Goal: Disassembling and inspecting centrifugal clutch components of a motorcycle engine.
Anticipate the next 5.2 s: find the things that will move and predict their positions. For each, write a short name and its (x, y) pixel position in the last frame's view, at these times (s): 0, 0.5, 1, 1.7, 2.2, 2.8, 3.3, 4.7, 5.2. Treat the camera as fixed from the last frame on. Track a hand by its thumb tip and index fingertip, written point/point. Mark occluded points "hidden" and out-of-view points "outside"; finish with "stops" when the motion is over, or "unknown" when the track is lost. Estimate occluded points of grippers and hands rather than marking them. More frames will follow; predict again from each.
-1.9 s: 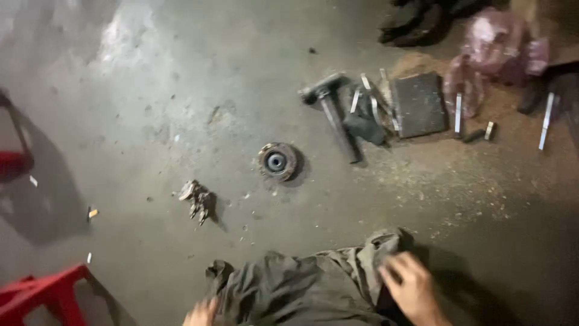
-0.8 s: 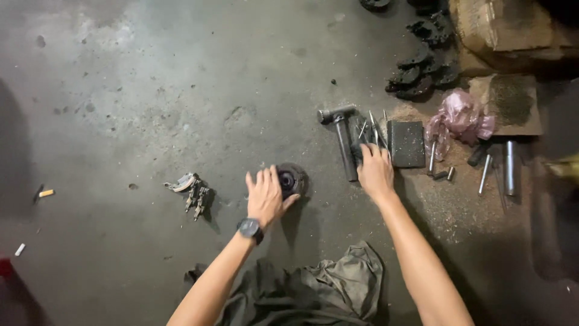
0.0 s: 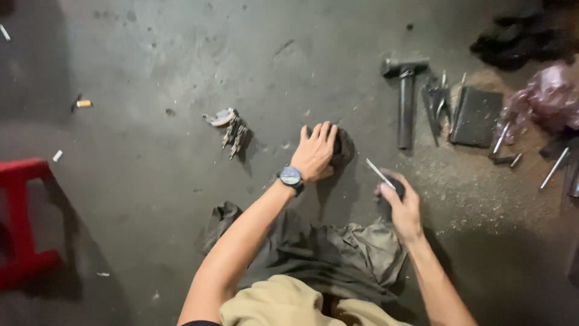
black-handled pry tool: (388, 190) (364, 152) (363, 149) (364, 150) (366, 156) (361, 155) (365, 151) (354, 136) (373, 142)
left hand: (328, 172)/(332, 128) (340, 172)/(328, 133) (344, 163)/(331, 130) (340, 137)/(338, 130) (334, 142)/(336, 136) (334, 113)/(328, 112) (330, 172)/(345, 129) (341, 132)/(336, 122) (337, 132)/(339, 125)
right hand: (382, 191)/(378, 173) (352, 153)/(348, 137) (353, 149)/(348, 134) (358, 143)/(352, 144) (362, 150)/(364, 152) (361, 151)/(365, 152) (363, 149)/(367, 147) (353, 143)/(352, 136) (366, 137)/(363, 137)

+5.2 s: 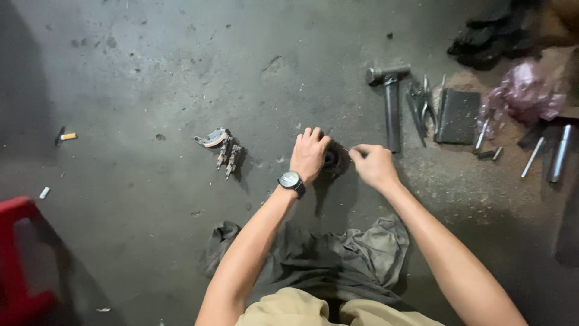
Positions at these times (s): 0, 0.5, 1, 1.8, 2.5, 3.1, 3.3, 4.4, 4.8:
black-handled pry tool: (357, 154) (346, 163) (350, 165) (363, 165) (373, 152) (350, 150) (362, 154) (394, 185) (394, 185)
left hand: (323, 147)/(324, 140) (327, 160)/(326, 153) (302, 127)/(302, 119) (324, 184)/(317, 141) (329, 157)/(320, 145) (326, 147)/(322, 141) (319, 155)/(320, 147) (299, 169)/(294, 159) (308, 179)/(301, 165)
right hand: (351, 150)/(348, 150) (347, 166)/(351, 168) (348, 166)/(351, 163) (340, 166)/(339, 154) (348, 167)/(337, 153) (344, 149)/(340, 152) (355, 149)/(358, 149) (345, 169)/(345, 164) (338, 171)/(339, 172)

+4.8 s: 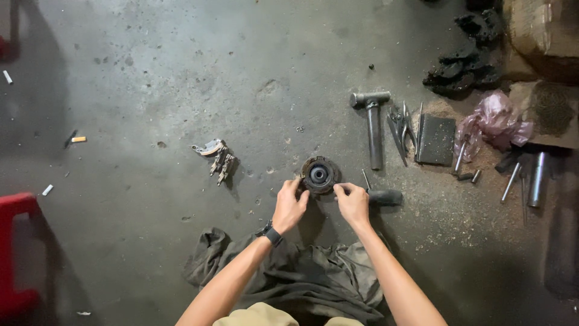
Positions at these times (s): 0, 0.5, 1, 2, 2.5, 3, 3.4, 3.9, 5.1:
metal hammer: (373, 126) (373, 126) (373, 126) (368, 115) (327, 186) (332, 182) (346, 166) (353, 160) (321, 179)
thin metal ring with three tabs: (319, 173) (320, 172) (313, 151) (298, 129) stops
dark metal ring plate with tabs: hidden hidden hidden hidden hidden hidden hidden (324, 168) (297, 128)
left hand: (307, 192)/(301, 178) (305, 181)/(301, 177) (298, 164)/(298, 164) (322, 202)/(310, 158) (319, 194)/(307, 154) (318, 192)/(306, 152) (317, 195)/(307, 151) (318, 163)/(318, 155) (321, 196)/(305, 153)
right hand: (336, 185)/(337, 187) (336, 183)/(336, 186) (335, 174)/(333, 173) (367, 156)/(373, 156) (333, 204)/(339, 183) (331, 200)/(337, 178) (343, 187)/(351, 166) (351, 181)/(360, 162) (328, 192)/(334, 170)

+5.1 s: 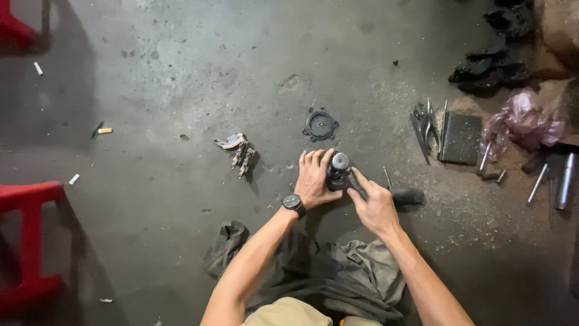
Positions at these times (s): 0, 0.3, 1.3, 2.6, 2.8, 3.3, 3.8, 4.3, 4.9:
round metal clutch hub assembly: (335, 174) (335, 172) (338, 181) (341, 169) (343, 169) (335, 171) (331, 173) (330, 169) (324, 169)
metal hammer: (347, 176) (351, 175) (366, 168) (387, 162) (382, 166) (390, 125) stops
left hand: (343, 191)/(328, 147) (342, 191)/(328, 148) (322, 199)/(335, 156) (340, 190)/(339, 145) (335, 191)/(352, 158) (325, 176)/(316, 163) (321, 171)/(313, 164) (319, 166)/(312, 162) (304, 159)/(303, 157)
right hand: (352, 189)/(359, 166) (353, 189)/(360, 166) (363, 186)/(371, 163) (380, 177)/(393, 157) (378, 181)/(390, 163) (384, 147)/(392, 129) (336, 156)/(339, 146) (345, 164)/(346, 155) (329, 170)/(338, 159)

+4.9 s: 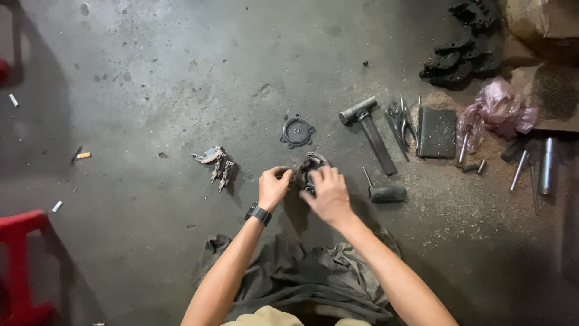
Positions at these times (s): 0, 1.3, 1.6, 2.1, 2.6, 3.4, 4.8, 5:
round metal clutch hub assembly: (309, 179) (305, 184) (305, 182) (314, 187) (311, 187) (314, 177) (289, 175) (289, 175)
curved dark clutch shoe: hidden (328, 170) (331, 167) (332, 171) (334, 169) (339, 176) (325, 177) (326, 176)
curved dark clutch shoe: hidden (331, 174) (336, 169) (336, 174) (337, 171) hidden (339, 180) (339, 183)
curved dark clutch shoe: hidden (336, 174) (339, 171) (339, 176) (340, 174) hidden (344, 183) (343, 187)
left hand: (290, 171)/(290, 170) (310, 206)/(306, 158) (296, 205)/(313, 161) (299, 202)/(322, 173) (314, 212)/(312, 163) (306, 194)/(323, 161) (322, 175)/(325, 175) (320, 171)/(327, 169)
right hand: (312, 181)/(321, 168) (343, 164)/(341, 162) (348, 162)/(344, 160) (336, 159)/(333, 163) (341, 164)/(342, 164) (336, 179)/(337, 171) (345, 191)/(343, 190) (354, 178)/(339, 179)

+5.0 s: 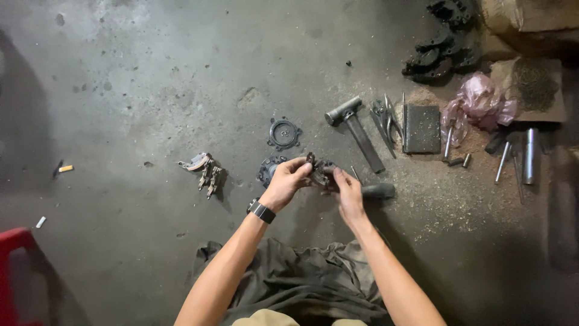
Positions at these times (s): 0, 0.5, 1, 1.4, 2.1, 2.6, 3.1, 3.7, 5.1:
curved dark clutch shoe: (313, 169) (300, 174) (240, 135) (248, 139) stops
curved dark clutch shoe: (326, 176) (325, 174) (327, 175) (326, 173) (305, 166) (294, 175) (296, 176) (300, 173) (277, 170)
curved dark clutch shoe: (329, 179) (328, 177) (331, 178) (330, 175) (318, 174) (323, 172) (331, 168) stops
thin metal rod tool: (404, 122) (404, 122) (404, 122) (404, 122) (404, 122) (404, 122) (421, 100) (428, 60) (251, 179)
left hand: (307, 165)/(314, 162) (295, 171)/(298, 167) (243, 142)/(236, 132) (267, 152)/(262, 139) (310, 172)/(315, 170) (294, 174)/(298, 166) (296, 179)/(297, 166) (298, 176)/(300, 164) (287, 180)/(286, 167)
right hand: (341, 170)/(327, 172) (334, 156)/(329, 158) (336, 164)/(343, 160) (330, 173)/(343, 170) (314, 177)/(318, 165) (328, 174)/(326, 171) (408, 117)/(410, 114) (418, 87)/(422, 85) (302, 195)/(316, 187)

